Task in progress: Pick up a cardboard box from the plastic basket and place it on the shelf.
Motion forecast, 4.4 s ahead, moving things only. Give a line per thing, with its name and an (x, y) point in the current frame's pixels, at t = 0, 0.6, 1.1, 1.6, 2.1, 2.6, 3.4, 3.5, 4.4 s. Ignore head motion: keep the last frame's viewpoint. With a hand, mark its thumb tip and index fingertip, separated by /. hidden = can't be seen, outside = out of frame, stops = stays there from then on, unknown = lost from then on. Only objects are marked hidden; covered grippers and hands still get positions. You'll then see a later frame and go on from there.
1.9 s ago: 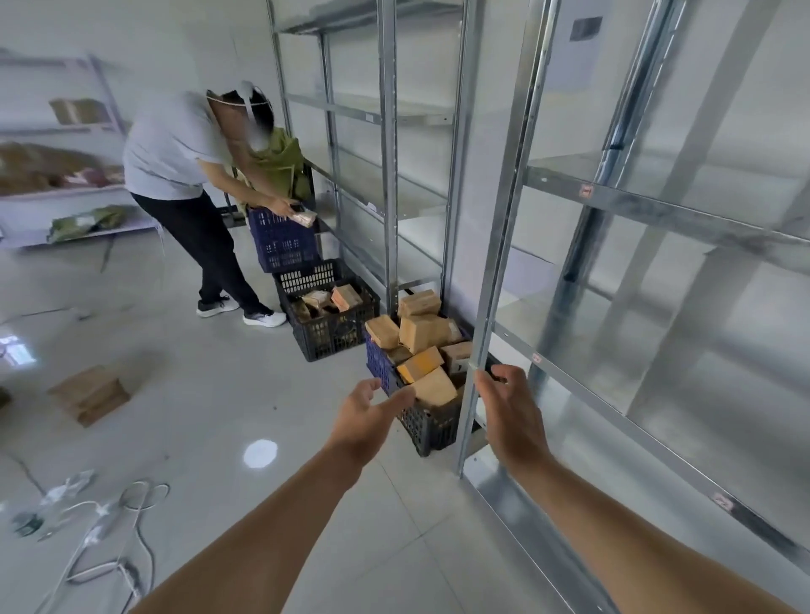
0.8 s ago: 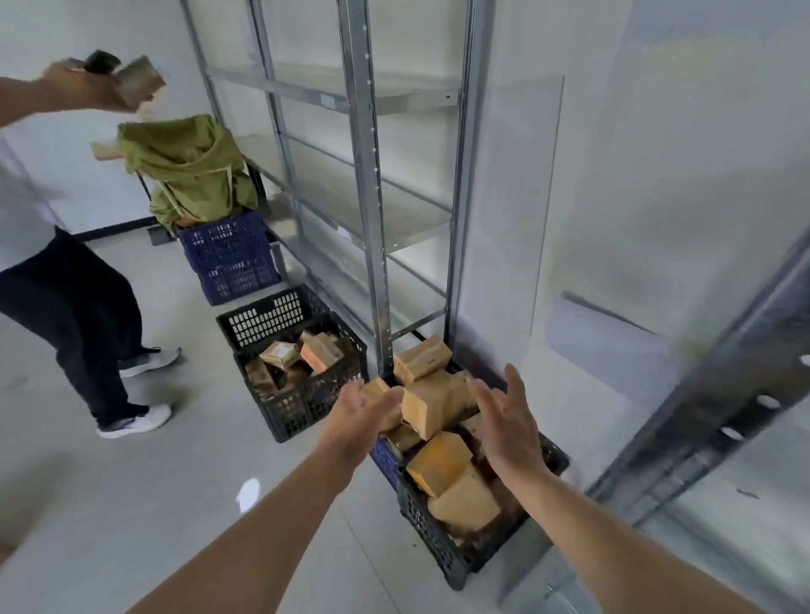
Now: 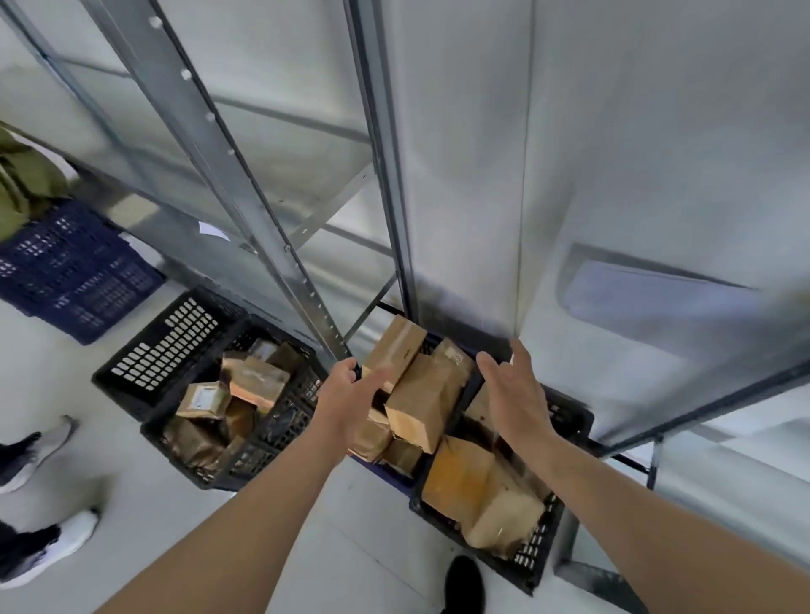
large cardboard box labeled 7786: (423, 400) (423, 400) (427, 395) (457, 406) (472, 387) (477, 385) (482, 425) (483, 429) (474, 435)
left hand: (389, 360)/(356, 355) (398, 374)/(386, 369) (407, 407)/(397, 396) (433, 372)/(438, 368) (441, 364)/(444, 378) (446, 372)/(451, 383) (449, 420)/(452, 404) (451, 420)/(454, 409) (441, 421)/(442, 402)
right hand: (480, 351)/(510, 335) (435, 376)/(456, 376) (411, 400)/(423, 403) (472, 378)/(473, 375) (493, 373)/(483, 383) (481, 393)/(483, 386) (478, 418)/(481, 422) (479, 426)/(484, 429) (485, 422)/(481, 432)

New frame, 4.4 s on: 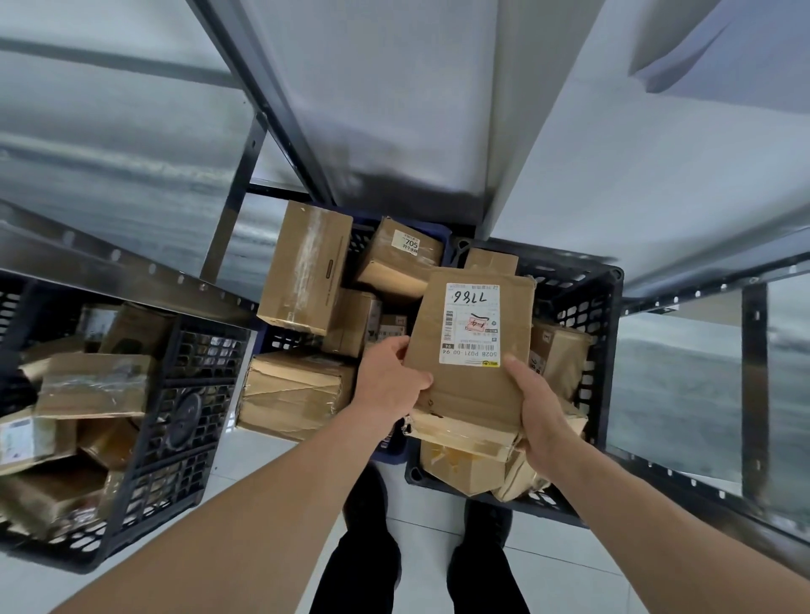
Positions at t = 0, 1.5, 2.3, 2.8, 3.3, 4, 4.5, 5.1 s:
large cardboard box labeled 7786: (473, 358) (450, 364) (444, 311) hidden hidden hidden hidden hidden
left hand: (428, 379)/(418, 342) (367, 266)/(374, 290) (357, 377)/(371, 296) unknown
right hand: (505, 356)/(496, 367) (531, 352)/(508, 351) (519, 467)/(509, 338) unknown

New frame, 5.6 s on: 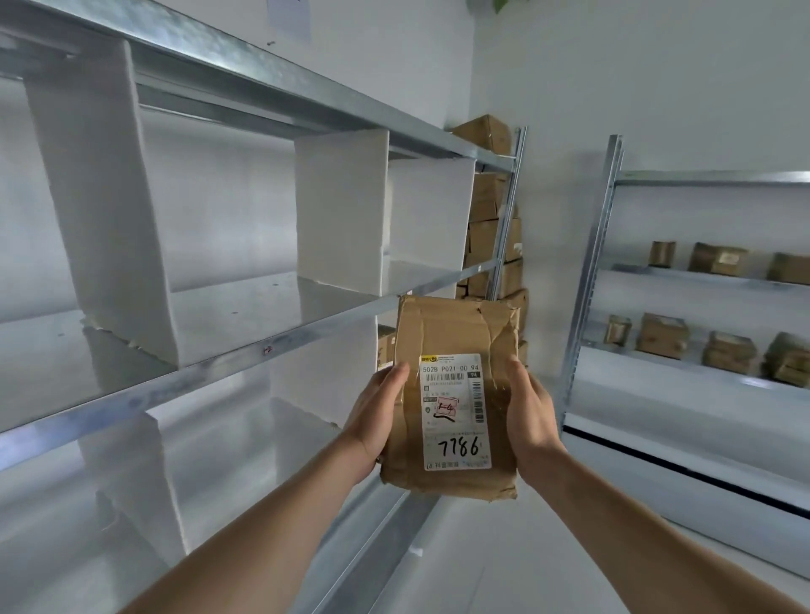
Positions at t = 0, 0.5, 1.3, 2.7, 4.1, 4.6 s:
large cardboard box labeled 7786: (453, 396) (486, 322) (539, 281) (514, 230) (475, 235) (463, 235)
left hand: (409, 358)/(423, 374) (451, 288)/(464, 305) (521, 262)/(518, 276) (505, 220)/(500, 226) (465, 233)/(461, 236) (465, 234)/(453, 232)
right hand: (507, 350)/(485, 373) (526, 293)/(509, 313) (567, 258)/(550, 274) (532, 214)/(517, 221) (483, 237)/(477, 232) (465, 248)/(464, 234)

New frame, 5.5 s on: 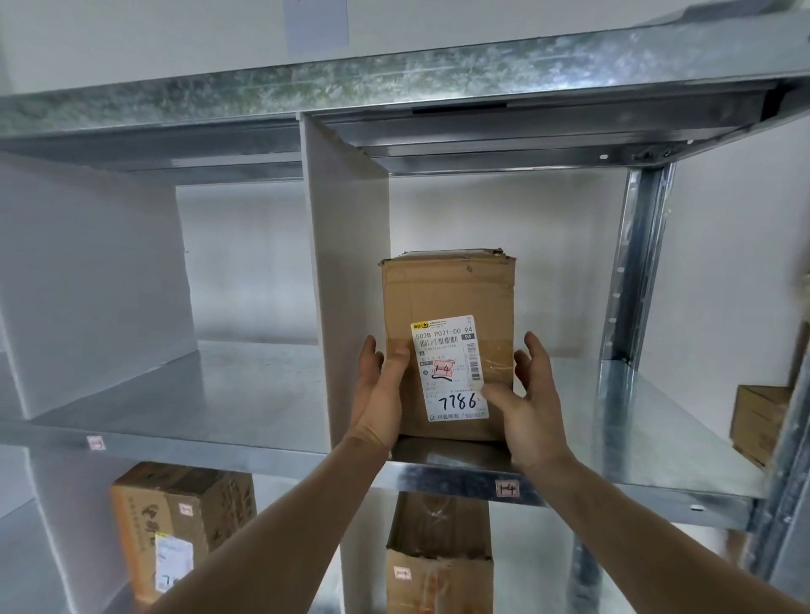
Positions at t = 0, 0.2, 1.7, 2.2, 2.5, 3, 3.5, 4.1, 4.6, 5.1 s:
left hand: (405, 339)/(377, 330) (405, 353)/(380, 342) outside outside outside outside outside outside outside outside
right hand: (481, 380)/(524, 331) (488, 375)/(535, 334) outside outside outside outside outside outside outside outside

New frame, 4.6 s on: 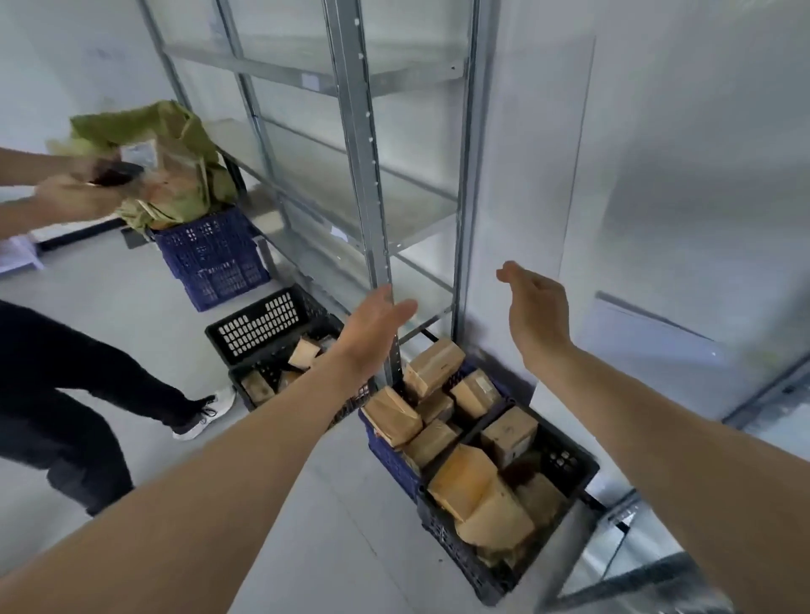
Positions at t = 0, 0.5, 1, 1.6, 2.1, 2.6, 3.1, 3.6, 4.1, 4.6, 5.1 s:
small taped Pop Mart cardboard box: (433, 367) (433, 367) (433, 367) (438, 365) (446, 403) (454, 407) (477, 412) (465, 430) (475, 438) (477, 428) (486, 396)
left hand: (412, 300)/(396, 284) (430, 264)/(422, 264) (436, 267)/(431, 268) (431, 340)/(432, 341) (439, 368)/(435, 368) (429, 377)/(438, 377) (448, 358)/(454, 377) (453, 391)/(454, 393) (463, 401)/(463, 386) (469, 401)/(466, 393) (477, 337)/(483, 356)
right hand: (511, 265)/(504, 292) (504, 255)/(504, 276) (488, 272)/(495, 276) (459, 351)/(463, 354) (458, 374)/(459, 376) (469, 382)/(463, 385) (499, 392)/(484, 395) (485, 409)/(478, 411) (493, 404)/(487, 419) (492, 401)/(477, 406) (508, 365)/(489, 372)

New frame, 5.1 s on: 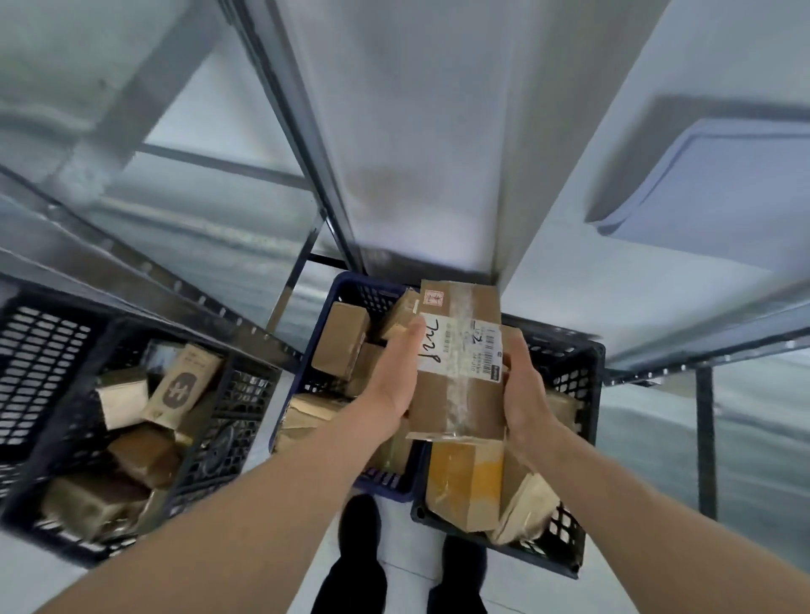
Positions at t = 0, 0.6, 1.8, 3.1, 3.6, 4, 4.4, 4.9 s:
small taped Pop Mart cardboard box: (457, 362) outside hidden hidden hidden hidden hidden hidden
left hand: (424, 313)/(445, 331) (509, 485)/(665, 572) unknown
right hand: (503, 331)/(466, 351) outside/(767, 508) unknown

